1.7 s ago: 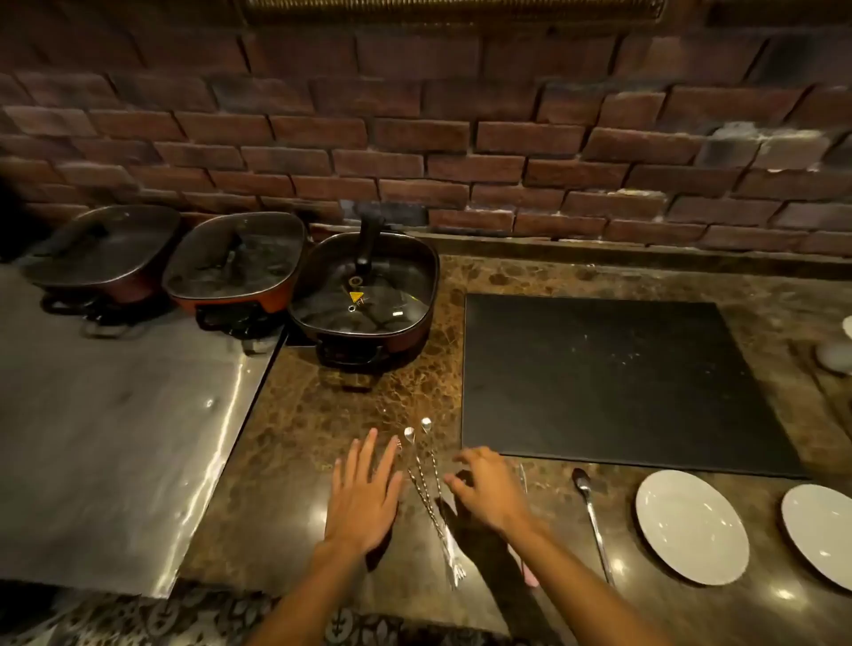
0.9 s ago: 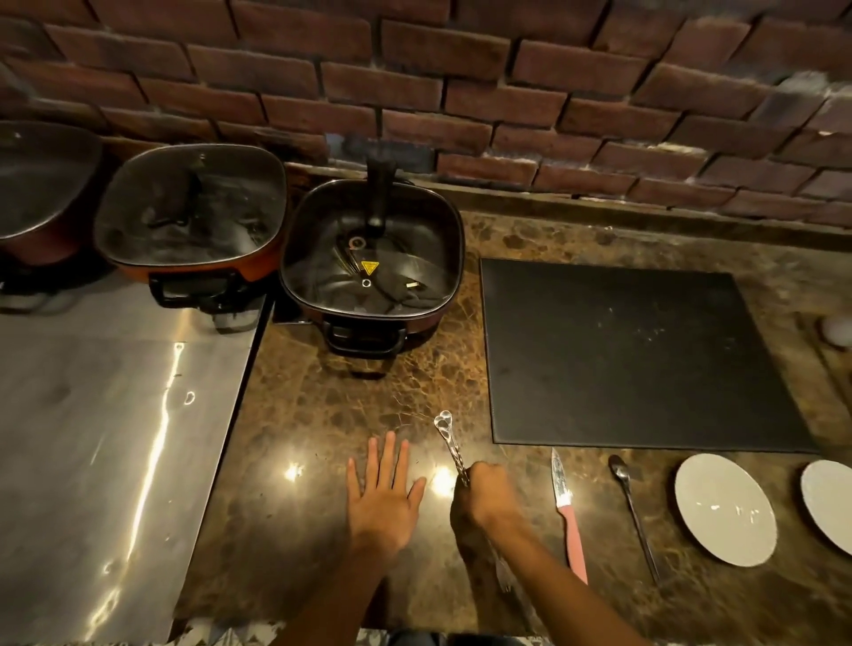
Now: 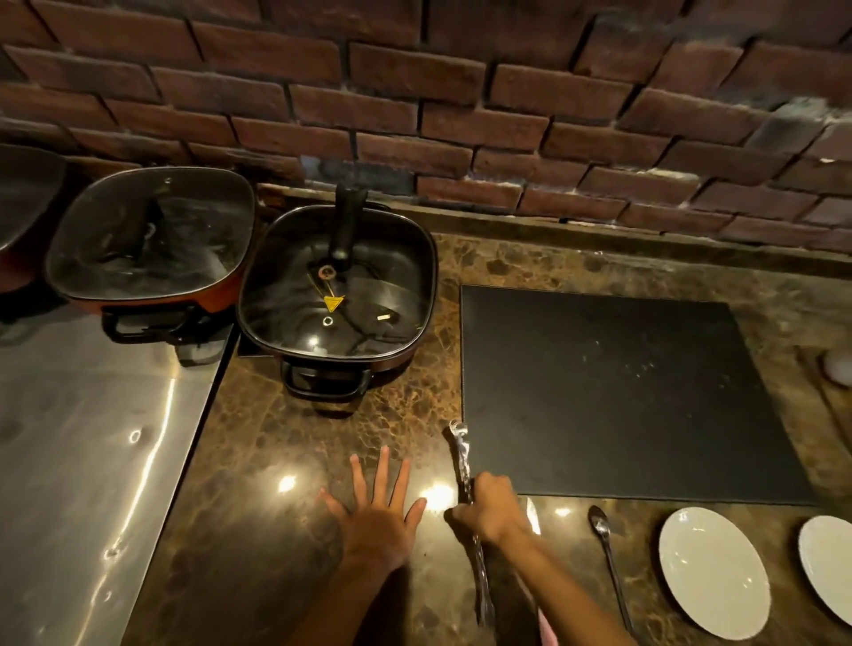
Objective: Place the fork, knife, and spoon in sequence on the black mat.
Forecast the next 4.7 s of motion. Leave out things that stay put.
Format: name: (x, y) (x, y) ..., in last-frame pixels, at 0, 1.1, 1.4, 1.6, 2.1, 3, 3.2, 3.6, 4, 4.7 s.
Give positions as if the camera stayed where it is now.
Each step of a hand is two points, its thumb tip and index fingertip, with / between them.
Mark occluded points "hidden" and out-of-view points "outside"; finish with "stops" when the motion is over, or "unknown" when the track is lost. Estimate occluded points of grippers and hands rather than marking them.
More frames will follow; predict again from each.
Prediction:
long twisted metal bar fork: (471, 519) (487, 398) stops
long twisted metal bar fork: (471, 519) (487, 408) stops
long twisted metal bar fork: (474, 519) (499, 407) stops
pink-handled knife: (541, 573) (541, 573) (541, 573) (540, 573) (542, 566) (561, 469) (554, 424) (550, 404) stops
left hand: (420, 497)/(402, 458) (446, 471)/(428, 424) (453, 511)/(433, 464) (457, 522)/(435, 473) (465, 522)/(438, 475) (478, 496)/(450, 449) (481, 496)/(452, 446) (482, 494)/(454, 447) (483, 496)/(453, 447) (484, 511)/(450, 458)
right hand: (450, 515)/(469, 514) (506, 450)/(511, 452) (527, 512)/(528, 507) (530, 546)/(544, 549) (542, 566)/(548, 572) (557, 484)/(573, 482) (547, 434)/(563, 433) (544, 407)/(561, 395) (557, 418)/(569, 416) (597, 520)/(605, 534)

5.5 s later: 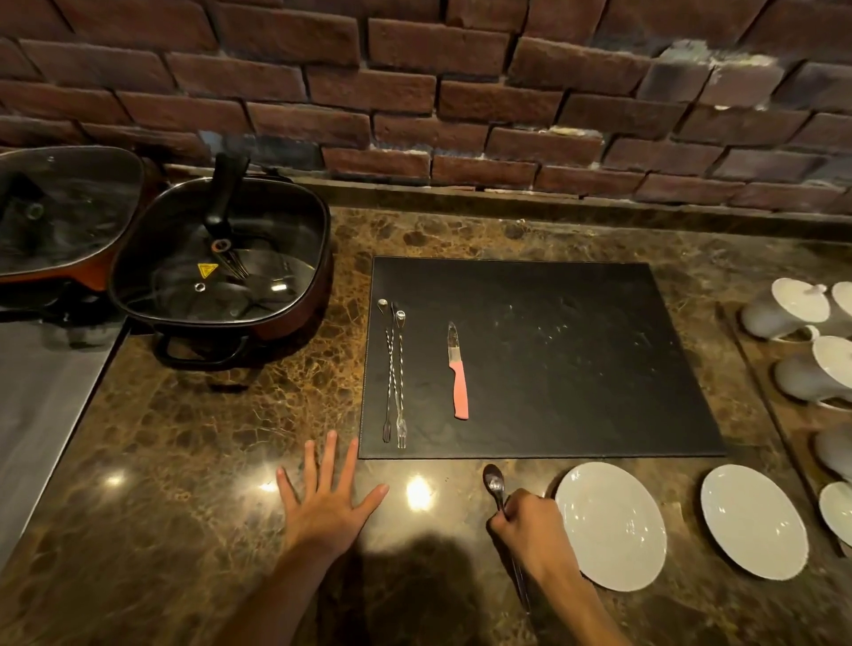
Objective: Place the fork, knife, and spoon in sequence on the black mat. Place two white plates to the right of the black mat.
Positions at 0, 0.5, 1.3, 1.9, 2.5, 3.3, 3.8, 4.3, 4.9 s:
long metal spoon: (509, 533) (522, 411) (517, 371) stops
small white plate: (611, 526) (611, 526) (611, 526) (611, 526) (611, 526) (611, 526) (616, 525) (628, 366) (599, 326)
left hand: (378, 485)/(346, 438) (389, 476)/(351, 425) (392, 465)/(351, 414) (387, 470)/(347, 418) (351, 478)/(345, 448) (555, 526)/(531, 494) (559, 531)/(529, 482) (557, 520)/(520, 482) (554, 524)/(516, 481)
right hand: (498, 518)/(506, 526) (518, 400)/(531, 414) (518, 357)/(523, 375) (553, 408)/(557, 419) (581, 469)/(586, 481) (654, 508)/(667, 517) (659, 522)/(649, 515) (661, 398)/(656, 393) (625, 352)/(619, 356)

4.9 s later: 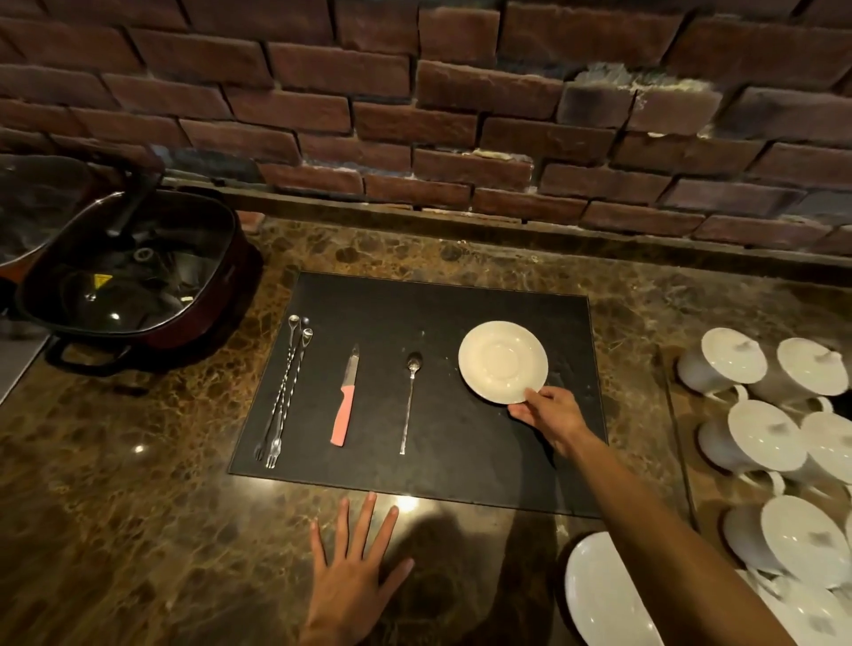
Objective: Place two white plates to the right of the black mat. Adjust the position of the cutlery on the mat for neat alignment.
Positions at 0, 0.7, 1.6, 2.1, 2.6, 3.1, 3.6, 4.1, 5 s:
long twisted metal bar fork: (290, 397) (290, 397) (290, 397) (290, 397) (290, 397) (290, 397) (290, 397) (285, 394) (309, 387)
small white plate: (612, 593) (620, 605) (500, 460) stops
left hand: (408, 567)/(389, 515) (407, 560)/(385, 505) (407, 563)/(388, 507) (402, 559)/(385, 505) (325, 531)/(331, 527) (177, 460)/(190, 427) (211, 413)/(215, 379) (223, 401)/(232, 373) (222, 401)/(230, 371)
right hand: (524, 393)/(519, 397) (587, 545)/(581, 534) (535, 476)/(535, 483) (557, 484)/(555, 502) (484, 465)/(480, 469) (301, 450)/(291, 454) (285, 398)/(289, 399) (280, 384)/(290, 387) (313, 381)/(314, 395)

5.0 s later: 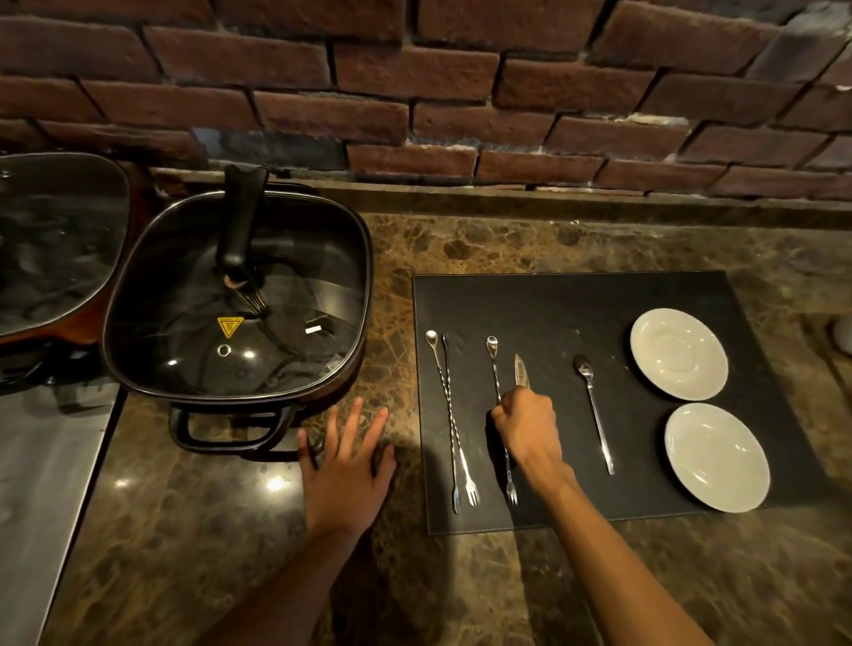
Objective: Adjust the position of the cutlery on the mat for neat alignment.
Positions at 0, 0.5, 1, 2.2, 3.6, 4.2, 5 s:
long twisted metal bar fork: (451, 417) (451, 417) (451, 417) (430, 427) stops
long twisted metal bar fork: (450, 425) (452, 424) (470, 420) (471, 421) (463, 425) stops
right hand: (502, 410)/(507, 426) (450, 408)/(455, 416) (467, 410)/(471, 419) (450, 449)/(431, 423) (472, 438)/(467, 426) (490, 419)/(496, 413) (508, 433)/(499, 429)

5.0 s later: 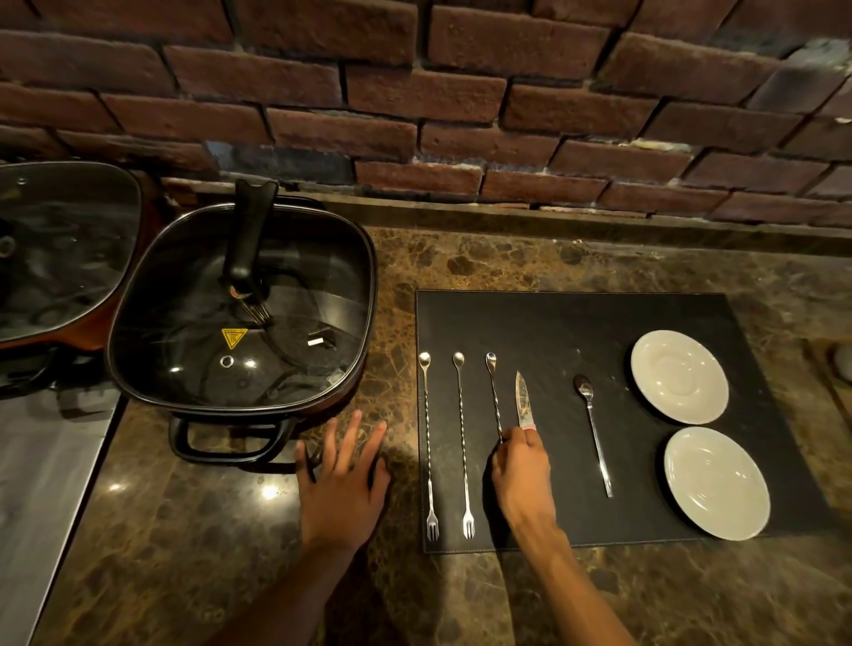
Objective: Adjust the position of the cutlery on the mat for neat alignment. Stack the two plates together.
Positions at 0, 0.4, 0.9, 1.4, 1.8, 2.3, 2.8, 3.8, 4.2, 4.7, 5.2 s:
pink-handled knife: (528, 428) (537, 433) (543, 434) (546, 434) stops
long metal spoon: (595, 434) (595, 434) (595, 434) (595, 434) (595, 434) (596, 433) (599, 428) (602, 421) (601, 421) (589, 403) (589, 403)
left hand: (378, 465)/(374, 424) (378, 465)/(375, 424) (378, 464)/(374, 425) (379, 467)/(375, 425) (379, 467)/(375, 424) (377, 466)/(373, 423) (377, 467)/(373, 425) (378, 467)/(374, 425) (379, 466)/(375, 425) (385, 462)/(374, 419) (548, 493)/(543, 487)
right hand: (507, 452)/(498, 447) (524, 453)/(532, 441) (548, 450)/(553, 457) (543, 445)/(552, 455) (546, 447)/(557, 458) (575, 439)/(582, 449) (599, 438)/(605, 438) (602, 432)/(607, 433) (616, 448)/(616, 445) (672, 534)/(664, 529) (810, 529)/(791, 515)

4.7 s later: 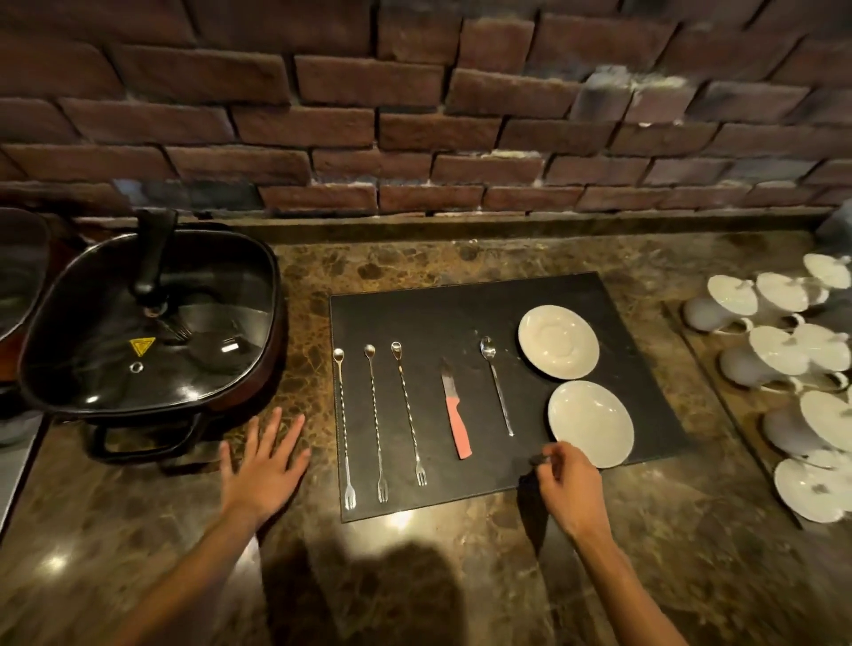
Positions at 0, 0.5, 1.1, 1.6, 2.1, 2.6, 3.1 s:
small white plate: (591, 424) (591, 424) (593, 425) (587, 424) (566, 361) (558, 344) (556, 345)
left hand: (304, 447)/(293, 412) (437, 445)/(436, 442) (563, 423)/(540, 410) (555, 423)/(553, 416) (538, 355)/(534, 348) (531, 339)/(515, 330) (525, 341)/(526, 347)
right hand: (547, 465)/(540, 462) (650, 443)/(638, 436) (632, 412)/(633, 407) (627, 413)/(623, 417) (600, 355)/(592, 356) (597, 337)/(594, 338) (590, 333)/(584, 336)

